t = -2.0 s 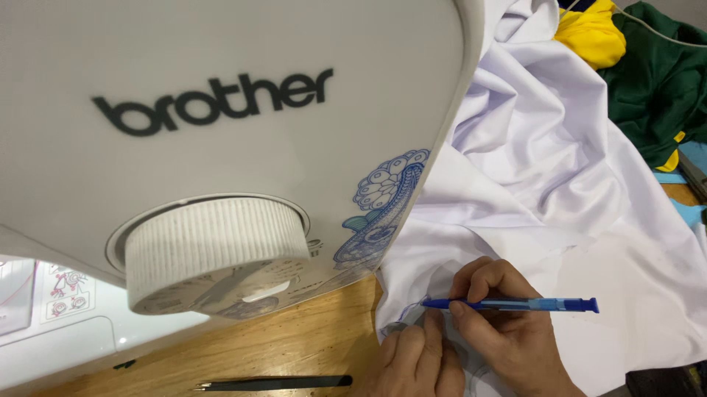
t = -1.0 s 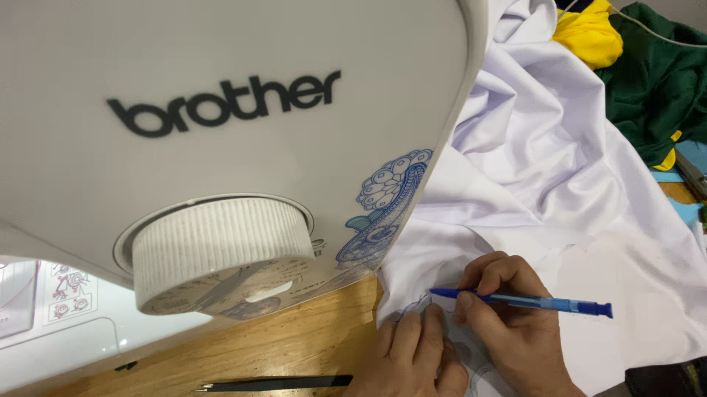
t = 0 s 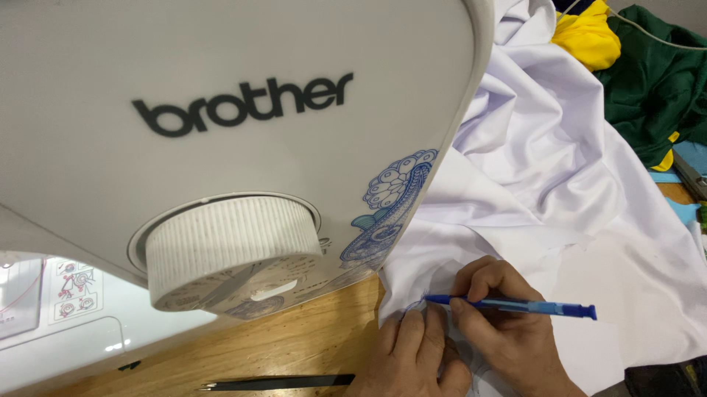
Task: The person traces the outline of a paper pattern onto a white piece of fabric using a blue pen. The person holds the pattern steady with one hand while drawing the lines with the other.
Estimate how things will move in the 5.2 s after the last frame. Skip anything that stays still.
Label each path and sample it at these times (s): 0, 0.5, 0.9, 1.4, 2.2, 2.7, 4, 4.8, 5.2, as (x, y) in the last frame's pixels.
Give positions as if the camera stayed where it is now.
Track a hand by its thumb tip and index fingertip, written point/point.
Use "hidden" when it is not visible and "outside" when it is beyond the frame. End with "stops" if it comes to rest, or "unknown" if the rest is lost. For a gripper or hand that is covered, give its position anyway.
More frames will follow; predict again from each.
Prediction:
blue pen: (510, 305) (526, 300) (520, 302) (520, 304) (526, 298) (511, 299) (539, 291) (555, 289) (549, 283)
left hand: (449, 344)/(446, 350) (448, 339)/(444, 351) (446, 338)/(447, 345) (443, 337)/(446, 347) (448, 335)/(447, 343) (442, 339)/(447, 345) (446, 357)/(446, 350) (436, 378)/(440, 358) (445, 378)/(441, 356)
right hand: (454, 299)/(478, 305) (467, 297)/(492, 301) (465, 300)/(488, 304) (464, 300)/(488, 304) (472, 298)/(496, 299) (458, 297)/(482, 300) (481, 295)/(508, 293) (495, 285)/(525, 285) (494, 275)/(513, 268)

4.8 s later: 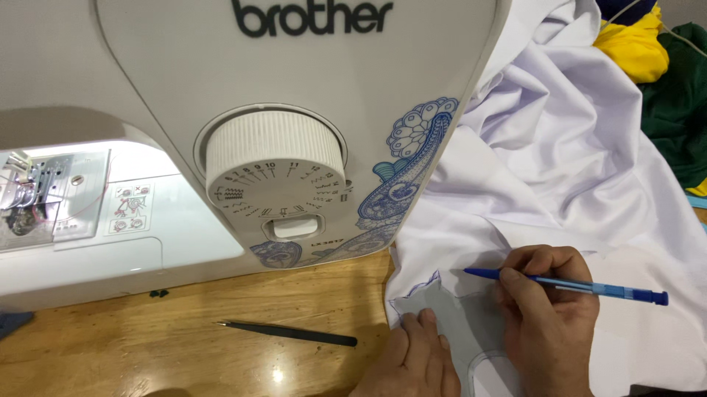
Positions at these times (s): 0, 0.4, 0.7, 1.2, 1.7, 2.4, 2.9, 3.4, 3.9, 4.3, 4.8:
blue pen: (566, 285) (560, 278) (656, 315) (685, 364) (641, 309) (625, 301) (625, 313) outside outside (528, 362) (514, 353)
gray paper pattern: (470, 329) (469, 329) (485, 328) (496, 330) (497, 334) (503, 334) (512, 335) (510, 349) (440, 331) (387, 318) (397, 284)
left hand: (434, 357)/(441, 340) (443, 359)/(442, 337) (447, 340)/(438, 335) (439, 340)/(435, 347) (439, 351)/(435, 345) (445, 344)/(469, 343) (452, 332)/(498, 297) (454, 350)/(506, 282) unknown
right hand: (505, 275)/(535, 277) (505, 265)/(525, 260) (629, 296)/(614, 266) (665, 342)/(645, 321) (608, 298)/(610, 279) (571, 304)/(592, 277) (561, 333)/(585, 291) (653, 354)/(673, 329) outside/(642, 390) (514, 357)/(516, 364) (505, 352)/(511, 378)

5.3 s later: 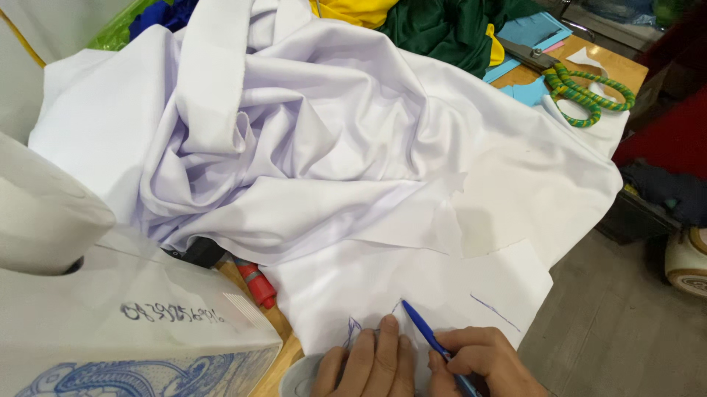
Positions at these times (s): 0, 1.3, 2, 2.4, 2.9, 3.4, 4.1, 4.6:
blue pen: (440, 348) (452, 340) (460, 337) (448, 337) (458, 335) (465, 337) (475, 335) (479, 333)
gray paper pattern: (303, 378) (305, 374) (307, 369) (308, 363) (310, 361) hidden hidden hidden
left hand: (419, 351)/(405, 342) (407, 345)/(406, 342) (406, 341)/(406, 339) (405, 335)/(403, 340) stops
right hand: (434, 351)/(447, 378) (439, 334)/(457, 365) (448, 336)/(459, 363) (442, 329)/(452, 364) (454, 338)/(469, 386) (459, 331)/(466, 366) (469, 335)/(470, 370) (471, 331)/(473, 366)

